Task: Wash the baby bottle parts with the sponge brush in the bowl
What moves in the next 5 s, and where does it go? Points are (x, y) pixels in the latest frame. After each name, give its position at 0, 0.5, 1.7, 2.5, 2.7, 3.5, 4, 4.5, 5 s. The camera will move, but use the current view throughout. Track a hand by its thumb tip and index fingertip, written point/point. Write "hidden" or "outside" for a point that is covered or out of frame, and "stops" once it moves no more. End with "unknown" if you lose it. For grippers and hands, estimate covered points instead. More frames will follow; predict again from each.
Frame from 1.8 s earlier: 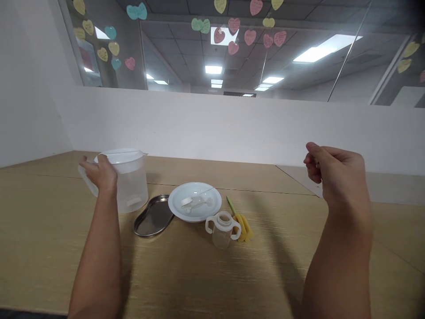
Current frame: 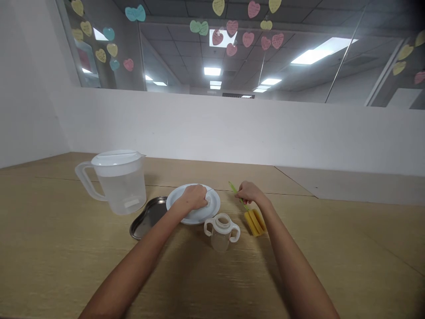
yellow sponge brush with green handle: (248, 210) (251, 165) (224, 174) (225, 172) (227, 173) (229, 178) (226, 178) (230, 177) (223, 181)
clear straw with white weighted tip: (207, 200) (198, 188) (192, 165) (199, 167) (201, 167) (195, 171) (205, 173) (200, 173) (207, 172)
left hand: (203, 201)/(202, 202) (198, 183)/(198, 188) (192, 164)/(192, 165) (202, 166)/(201, 171) (203, 167)/(201, 167) (198, 165)/(197, 166) (210, 167)/(210, 169) (203, 162)/(201, 164) (210, 163)/(208, 167)
right hand: (239, 197)/(240, 199) (247, 156)/(250, 159) (225, 173)/(218, 173) (224, 173)/(217, 173) (225, 174)/(217, 173) (227, 178)/(219, 177) (220, 168)/(221, 172) (223, 166)/(224, 168) (219, 169)/(220, 172)

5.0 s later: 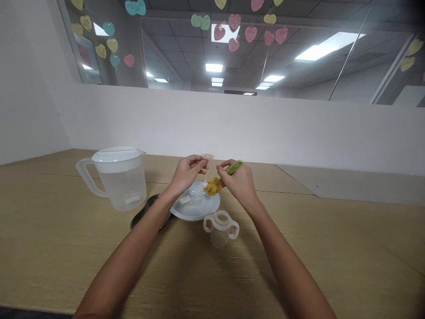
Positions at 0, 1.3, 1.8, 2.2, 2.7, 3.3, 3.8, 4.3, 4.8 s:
yellow sponge brush with green handle: (222, 178) (251, 167) (250, 169) (242, 172) (242, 173) (242, 172) (241, 170) (235, 165) (235, 164)
clear straw with white weighted tip: (205, 168) (151, 210) stops
clear bottle cap: (195, 201) (195, 201) (195, 201) (195, 201) (195, 201) (197, 200) (198, 173) (202, 165) (202, 163)
left hand: (210, 160)/(208, 165) (167, 209)/(160, 206) (169, 191)/(162, 194) (188, 210)/(188, 201) (186, 212)/(187, 203) (198, 205)/(200, 194) (198, 173)/(197, 169) (201, 170)/(205, 157) (205, 168)/(207, 158)
right hand: (219, 166)/(220, 169) (245, 157)/(246, 161) (244, 157)/(245, 162) (237, 161)/(239, 167) (235, 162)/(237, 168) (236, 162)/(238, 168) (235, 161)/(235, 165) (238, 160)/(237, 158) (236, 161)/(235, 160)

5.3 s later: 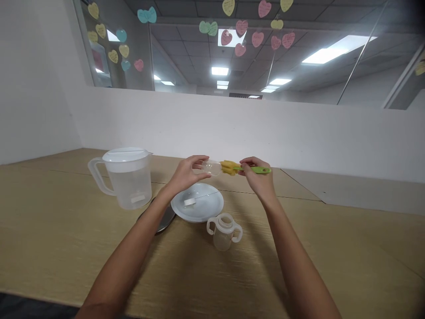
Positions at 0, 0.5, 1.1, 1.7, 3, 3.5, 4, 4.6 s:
yellow sponge brush with green handle: (244, 168) (243, 171) (236, 169) (226, 179) hidden hidden (296, 206) (276, 188)
clear bottle cap: (212, 167) (209, 169) (203, 168) (196, 184) (165, 198) (166, 203) (166, 209) (169, 207)
left hand: (210, 175)/(209, 158) (211, 176)/(208, 162) (208, 170)/(209, 165) (197, 195)/(206, 174) (163, 208)/(162, 198) unknown
right hand: (243, 165)/(241, 164) (243, 167)/(241, 164) (237, 165)/(237, 163) (224, 173)/(222, 172) unknown

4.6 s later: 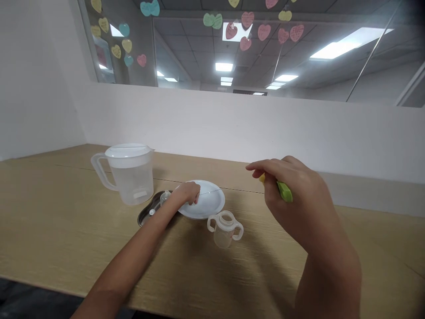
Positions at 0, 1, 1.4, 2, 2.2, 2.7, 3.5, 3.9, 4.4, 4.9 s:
yellow sponge brush with green handle: (279, 186) (268, 179) (263, 174) (249, 162) (247, 162) (242, 164) (236, 164) (238, 167) stops
clear silicone nipple: hidden (203, 186) (197, 170) (205, 162) (207, 160) (209, 161) (200, 164) (202, 169) (202, 169) (200, 184)
left hand: (189, 202)/(195, 204) (203, 187)/(202, 185) (199, 166)/(195, 164) (212, 169)/(202, 163) (211, 167)/(203, 160) (210, 164)/(207, 157) (200, 167)/(194, 163) (202, 171)/(201, 164) (201, 171)/(201, 166) (201, 172)/(198, 170)
right hand: (270, 178)/(248, 173) (265, 180)/(244, 172) (260, 178)/(241, 171) (260, 146)/(255, 153) (255, 152)/(248, 159) (246, 159)/(244, 163) (238, 153)/(230, 163) (237, 156)/(231, 167) (236, 159)/(230, 168) (241, 160)/(236, 167)

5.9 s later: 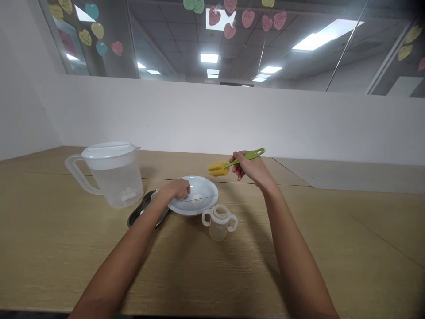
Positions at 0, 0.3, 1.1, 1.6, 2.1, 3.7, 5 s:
clear silicone nipple: (189, 195) (195, 170) (204, 166) (204, 168) (180, 164) (150, 191) hidden
left hand: (183, 196)/(189, 194) (195, 169)/(195, 167) (204, 167)/(200, 168) (203, 165)/(201, 168) (178, 161)/(176, 162) (148, 190)/(155, 187) (193, 194)/(195, 195)

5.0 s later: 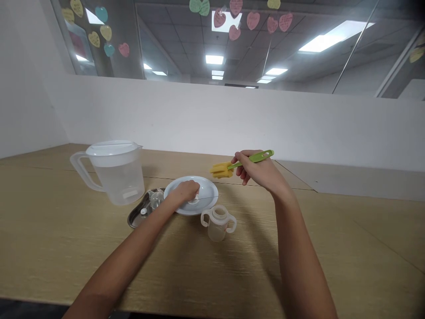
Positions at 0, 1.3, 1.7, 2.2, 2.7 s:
yellow sponge brush with green handle: (241, 163) (231, 166) (239, 158) (241, 155) (227, 158)
white screw ring: (196, 197) (198, 172) (203, 160) (197, 157) (189, 151)
left hand: (194, 194)/(196, 195) (202, 166)/(200, 166) (206, 163)/(208, 156) (203, 163)/(208, 153) (200, 162)/(201, 145)
right hand: (237, 156)/(233, 167) (227, 159)/(223, 170) (236, 147)/(229, 158) (245, 147)/(239, 151) (231, 154)/(229, 154)

